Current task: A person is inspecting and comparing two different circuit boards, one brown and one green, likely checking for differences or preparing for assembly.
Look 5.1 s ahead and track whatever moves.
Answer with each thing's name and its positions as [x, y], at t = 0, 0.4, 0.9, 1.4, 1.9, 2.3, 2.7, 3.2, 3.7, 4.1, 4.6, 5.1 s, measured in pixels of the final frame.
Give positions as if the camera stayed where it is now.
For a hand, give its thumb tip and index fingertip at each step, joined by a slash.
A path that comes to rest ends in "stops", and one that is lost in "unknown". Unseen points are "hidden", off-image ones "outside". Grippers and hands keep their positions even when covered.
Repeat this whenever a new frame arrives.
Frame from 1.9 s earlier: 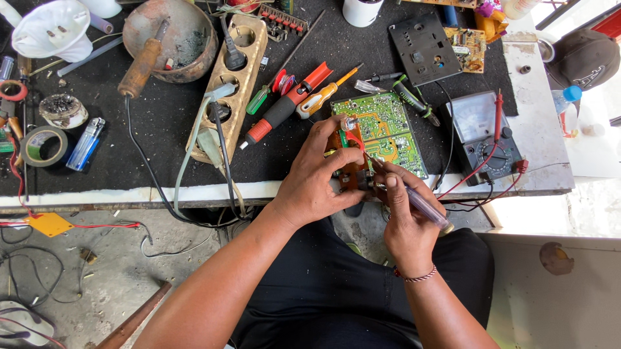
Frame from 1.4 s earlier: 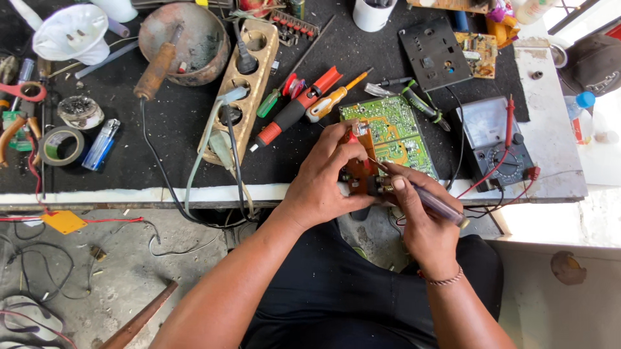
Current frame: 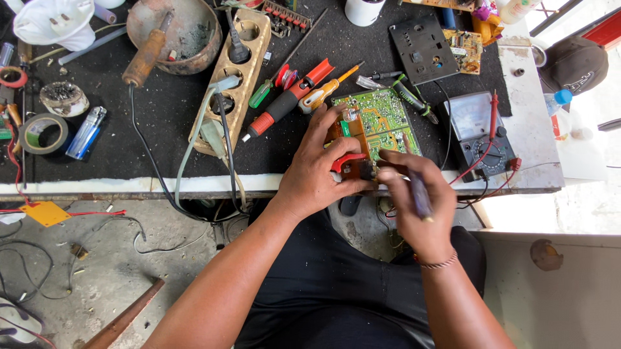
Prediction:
brown circuit board: [351, 145] [354, 149] [354, 149] [352, 149] [351, 147] [351, 145] [354, 139] [391, 127] [362, 153] [347, 151] [371, 159] [336, 145]
purple-handled screwdriver: [417, 189] [406, 178] [400, 178] [398, 176] [398, 174] [400, 167] [408, 160] [453, 166] [438, 185] [431, 191] [419, 195] [453, 184]
red wire with small connector: [346, 160] [350, 156] [337, 154] [330, 152] [325, 149] [318, 138] [327, 135] hidden hidden hidden hidden hidden
left hand: [375, 182]/[359, 149] [361, 163]/[364, 151] [356, 155]/[361, 154] [348, 153]/[354, 157] [342, 151]/[348, 158] [321, 137]/[336, 139] [317, 136]/[332, 130] [392, 263]/[407, 242] [362, 180]/[368, 157] [361, 173]/[360, 156] [390, 193]/[385, 176] [352, 167]/[344, 146]
right hand: [382, 172]/[390, 154] [370, 173]/[386, 151] [364, 175]/[382, 153] [357, 177]/[377, 155] [357, 176]/[376, 154] [364, 169]/[382, 148] [374, 161]/[391, 143] [423, 161]/[438, 144] [401, 185]/[418, 161] [378, 187]/[404, 160] [394, 176]/[398, 174] [433, 161]/[432, 157]

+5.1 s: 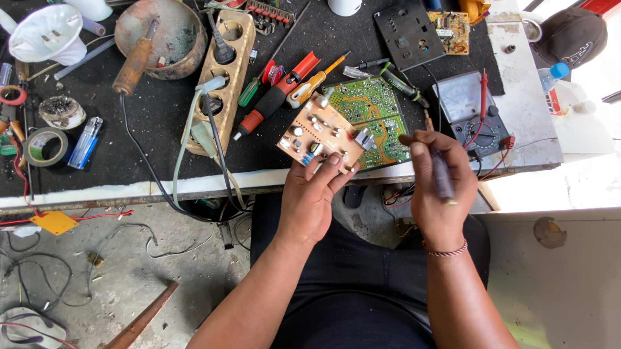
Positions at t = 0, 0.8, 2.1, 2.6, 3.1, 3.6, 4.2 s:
brown circuit board: [322, 137] [341, 160] [329, 144] [315, 127] [332, 141] [335, 142] [337, 140]
purple-handled screwdriver: [439, 167] [414, 169] [415, 159] [384, 145] [396, 164] [389, 162] [389, 163]
left hand: [339, 157]/[331, 137] [337, 150]/[332, 131] [329, 131]/[318, 119] [309, 127]/[293, 96] [329, 137]/[317, 95] [334, 134]/[321, 101] [344, 151]/[320, 98]
right hand: [417, 146]/[416, 141] [373, 178]/[394, 136] [399, 166]/[403, 141] [364, 162]/[374, 146] [391, 169]/[380, 145] [390, 169]/[382, 155] [390, 167]/[378, 151]

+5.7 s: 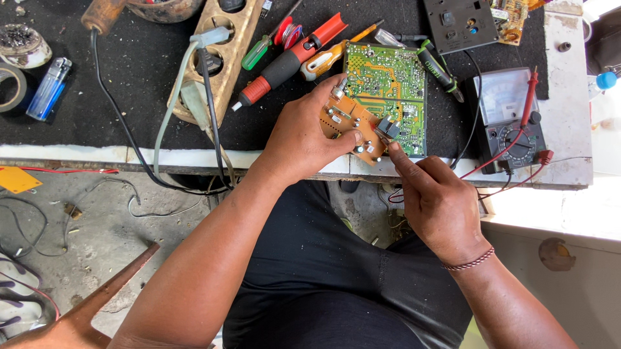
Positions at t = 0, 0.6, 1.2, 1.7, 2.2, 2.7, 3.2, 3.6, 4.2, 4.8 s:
purple-handled screwdriver: [400, 158] [398, 155] [404, 152] [404, 151] [402, 162] [392, 156] [394, 161] [393, 160] [402, 151] [435, 85]
right hand: [404, 171]/[389, 148] [401, 170]/[389, 147] [406, 162]/[392, 137] [408, 160]/[388, 138] [410, 176]/[399, 152] [390, 167]/[379, 146] [404, 182]/[394, 151] [397, 179]/[389, 151] [400, 161]/[388, 135] [425, 128]/[400, 105]

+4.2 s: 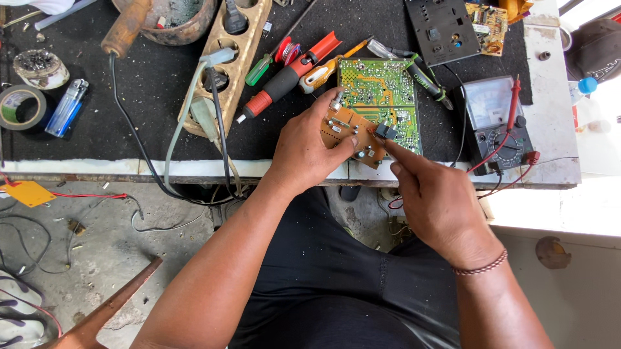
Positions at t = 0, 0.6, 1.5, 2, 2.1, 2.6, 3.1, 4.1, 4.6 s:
brown circuit board: [355, 134] [355, 132] [349, 134] [349, 132] [350, 132] [357, 134] [359, 130] [364, 121] [371, 116]
purple-handled screwdriver: [398, 155] [424, 94] [371, 99] [373, 80] [373, 86] [432, 45] [452, 107] [420, 82] [435, 78]
left hand: [354, 139]/[341, 86] [353, 140]/[341, 89] [357, 138]/[339, 87] [353, 136]/[338, 85] [352, 137]/[338, 86] [352, 138]/[339, 87] [352, 131]/[342, 80] [348, 129]/[346, 106] [343, 122]/[334, 88]
right hand: [396, 164]/[384, 140] [418, 133]/[394, 112] [381, 139]/[366, 137] [366, 132]/[380, 127] [368, 135]/[372, 125] [411, 110]/[406, 109] [419, 150]/[417, 131] [389, 132]/[396, 109] [401, 112]/[408, 105]

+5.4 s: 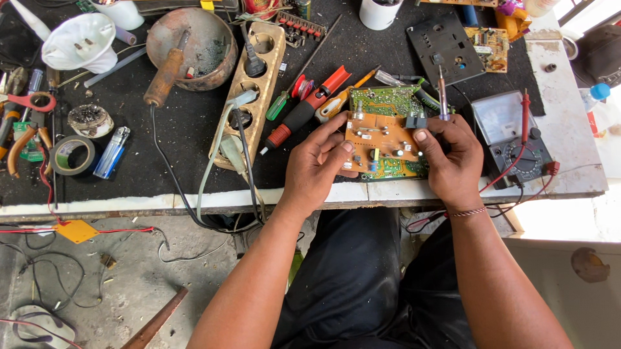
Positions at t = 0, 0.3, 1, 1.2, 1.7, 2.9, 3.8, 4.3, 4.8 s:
purple-handled screwdriver: [443, 101] [443, 99] [444, 100] [443, 100] outside hidden [439, 98] [449, 101] [450, 99]
left hand: [350, 148]/[345, 115] [349, 146]/[341, 113] [359, 138]/[351, 121] [359, 136]/[351, 121] [356, 137]/[349, 124] [354, 138]/[344, 119] [355, 137]/[350, 117] [357, 139]/[348, 111] [352, 141]/[349, 110]
right hand: [418, 130]/[420, 128] [420, 130]/[421, 138] [415, 133]/[418, 138] [418, 132]/[419, 134] [543, 127]/[549, 133] outside/[524, 4] [411, 136]/[417, 116] [415, 140]/[422, 122] [410, 139]/[423, 122]

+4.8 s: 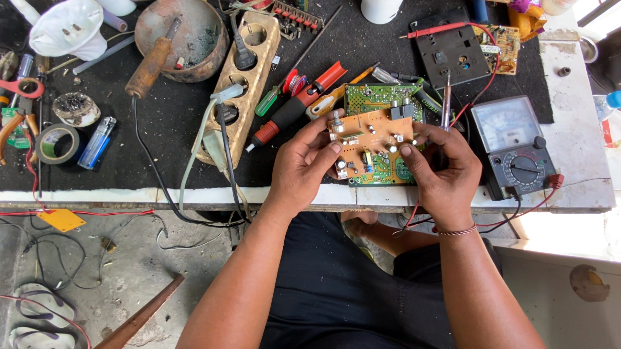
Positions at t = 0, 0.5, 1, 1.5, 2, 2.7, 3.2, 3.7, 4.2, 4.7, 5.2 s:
left hand: [339, 144]/[338, 111] [341, 145]/[339, 113] [341, 145]/[338, 115] [343, 145]/[347, 131] [343, 145]/[347, 136] [336, 141]/[332, 106] [340, 142]/[332, 106] [334, 135]/[336, 105] [336, 143]/[331, 97] [341, 151]/[337, 106] [339, 152]/[338, 111]
right hand: [402, 145]/[416, 128] [407, 144]/[416, 135] [412, 142]/[418, 134] [414, 141]/[422, 125] [413, 141]/[420, 127] [410, 141]/[418, 133] [410, 142]/[419, 135] [404, 147]/[415, 137] stops

